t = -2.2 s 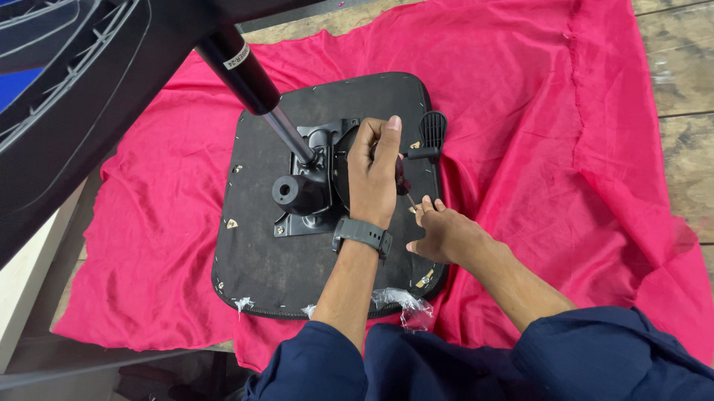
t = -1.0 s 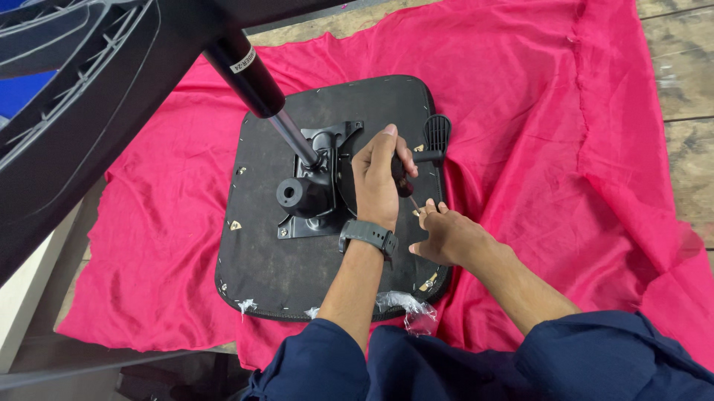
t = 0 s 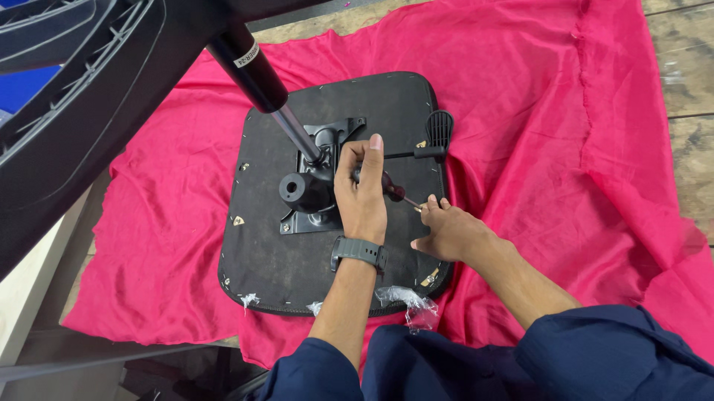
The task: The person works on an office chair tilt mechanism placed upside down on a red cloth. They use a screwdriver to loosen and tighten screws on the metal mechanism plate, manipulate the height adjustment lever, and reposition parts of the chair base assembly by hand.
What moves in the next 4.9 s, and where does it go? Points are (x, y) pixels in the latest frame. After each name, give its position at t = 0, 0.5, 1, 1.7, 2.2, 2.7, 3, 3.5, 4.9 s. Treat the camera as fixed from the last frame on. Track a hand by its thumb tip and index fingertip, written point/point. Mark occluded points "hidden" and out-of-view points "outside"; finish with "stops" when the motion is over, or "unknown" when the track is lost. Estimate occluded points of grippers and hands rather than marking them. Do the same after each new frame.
screwdriver with dark red and black handle: (390, 189) (390, 179) (392, 173) (409, 173) (417, 169) (415, 176) (411, 176) (407, 177) (367, 174)
left hand: (375, 141)/(380, 160) (381, 132)/(369, 146) (357, 121)/(384, 131) (385, 113)/(406, 148) (415, 109)/(424, 148) (405, 112)/(415, 151) (397, 108)/(405, 145) (396, 115)/(405, 153) (354, 108)/(359, 147)
right hand: (415, 246)/(425, 208) (415, 246)/(425, 208) (416, 245)/(425, 205) (416, 245)/(424, 206) (416, 245)/(423, 205) (421, 241)/(429, 207) (421, 241)/(425, 205) (417, 247)/(426, 201) (400, 250)/(413, 202)

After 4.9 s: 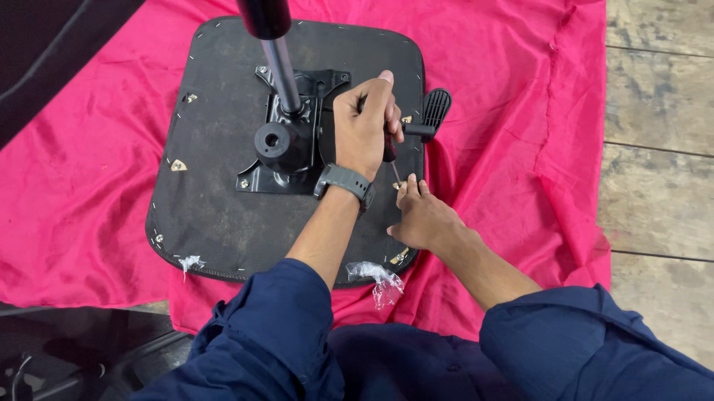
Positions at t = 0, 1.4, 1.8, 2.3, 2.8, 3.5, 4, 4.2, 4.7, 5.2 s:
screwdriver with dark red and black handle: (389, 149) (405, 134) (412, 140) (388, 135) (389, 135) (392, 134) (395, 128) (394, 129) (393, 131) (391, 136)
left hand: (388, 72)/(386, 118) (431, 101)/(424, 147) (440, 112)/(434, 154) (408, 102)/(403, 148) (413, 105)/(409, 148) (419, 103)/(415, 148) (422, 99)/(418, 143) (420, 101)/(417, 145) (417, 103)/(413, 147) (415, 106)/(411, 150)
right hand: (391, 232)/(407, 184) (415, 216)/(428, 183) (416, 217)/(418, 183) (410, 219)/(441, 175) (413, 213)/(435, 170) (422, 211)/(443, 193) (420, 216)/(436, 195) (422, 213)/(438, 196) (425, 216)/(443, 208) (415, 219)/(443, 176)

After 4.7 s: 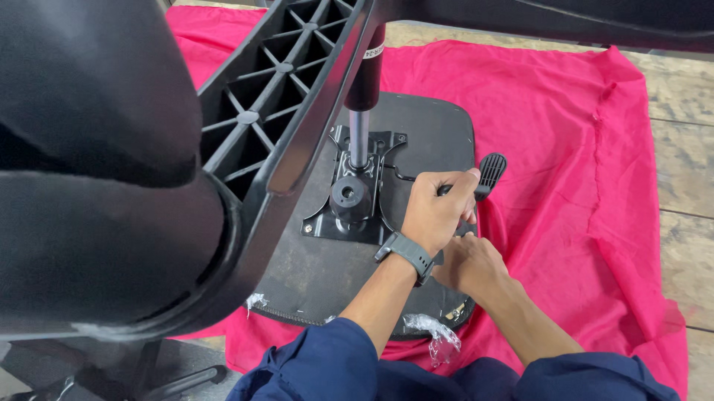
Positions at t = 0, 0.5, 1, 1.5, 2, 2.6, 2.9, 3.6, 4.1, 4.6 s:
right hand: (443, 269)/(458, 264) (431, 272)/(460, 233) (418, 273)/(460, 233) (425, 282)/(460, 233) (423, 279)/(461, 237) (428, 285)/(456, 237) (430, 283)/(453, 240) (433, 282)/(452, 250) (430, 282)/(456, 235) (428, 281)/(456, 237)

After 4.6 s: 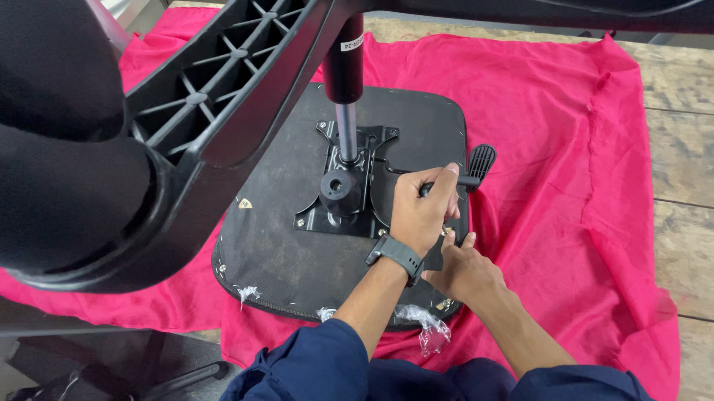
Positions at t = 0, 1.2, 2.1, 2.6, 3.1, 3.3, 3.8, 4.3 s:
screwdriver with dark red and black handle: (430, 194) (435, 203) (448, 220) (455, 227) (468, 220) (466, 215) (467, 201) (460, 193)
left hand: (453, 167)/(449, 208) (464, 178)/(455, 219) (480, 200)/(471, 236) (490, 208)/(476, 245) (513, 204)/(485, 236) (509, 197)/(486, 224) (512, 186)/(478, 194) (492, 166)/(489, 193)
right hand: (425, 275)/(454, 230) (426, 271)/(456, 232) (425, 272)/(444, 250) (428, 278)/(448, 251) (445, 278)/(446, 260) (442, 274)/(466, 237) (431, 275)/(448, 258) (434, 273)/(459, 252)

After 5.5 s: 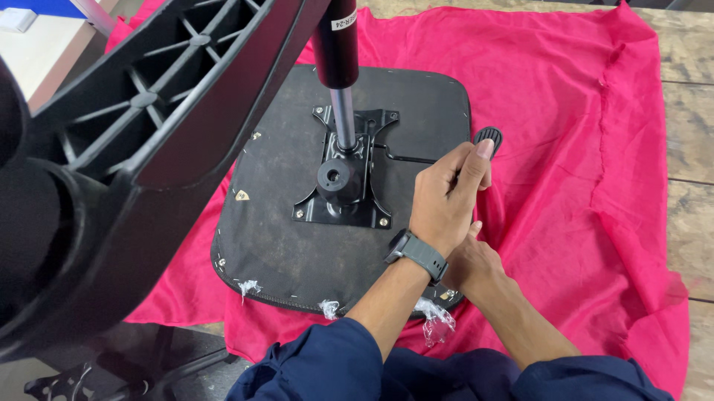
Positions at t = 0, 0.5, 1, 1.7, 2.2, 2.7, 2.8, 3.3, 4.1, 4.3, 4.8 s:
screwdriver with dark red and black handle: (454, 183) (450, 177) (450, 176) (447, 178) (447, 185) (458, 177) (461, 175) (472, 178) (474, 185) (472, 182) (482, 186)
left hand: (485, 147)/(481, 186) (476, 141)/(472, 180) (477, 140)/(471, 179) (476, 141)/(470, 182) (485, 152)/(462, 192) (511, 160)/(497, 176) (511, 162)/(490, 174) (518, 163)/(501, 191) (533, 180)/(494, 187) (523, 177)/(490, 199) (533, 176)/(509, 189)
right hand: (445, 264)/(452, 232) (445, 266)/(470, 234) (443, 263)/(460, 242) (445, 262)/(463, 250) (448, 260)/(455, 252) (432, 264)/(447, 240) (434, 263)/(447, 244) (446, 268)/(450, 247) (448, 269)/(449, 257) (451, 267)/(458, 234) (449, 272)/(451, 265)

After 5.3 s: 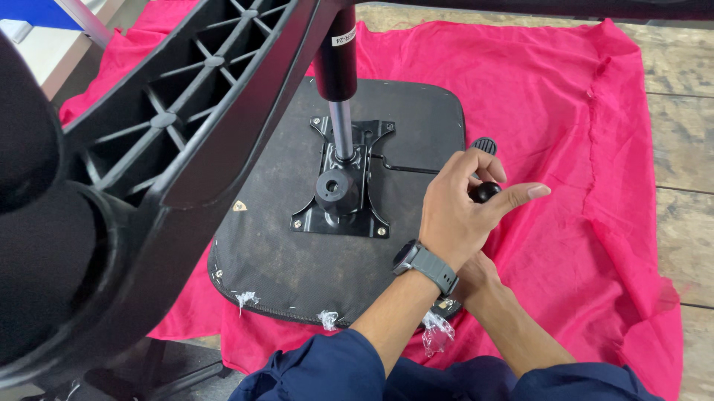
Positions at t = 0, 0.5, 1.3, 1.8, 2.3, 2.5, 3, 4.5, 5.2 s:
screwdriver with dark red and black handle: (483, 194) (480, 191) (441, 200) (450, 212) (455, 212) (457, 218) (451, 209) (470, 208) (506, 191)
left hand: (543, 195)/(494, 188) (516, 178)/(507, 192) (479, 173)/(470, 184) (462, 159)/(458, 199) (494, 184)/(477, 228) (496, 192)/(474, 235) (487, 182)/(469, 225) (502, 183)/(492, 225) (543, 171)/(520, 213)
right hand: (428, 261)/(423, 234) (446, 277)/(441, 265) (426, 278)/(460, 232) (420, 282)/(457, 234) (435, 273)/(442, 243) (432, 270)/(455, 231) (433, 275)/(444, 271) (442, 256)/(454, 233) (427, 257)/(440, 227)

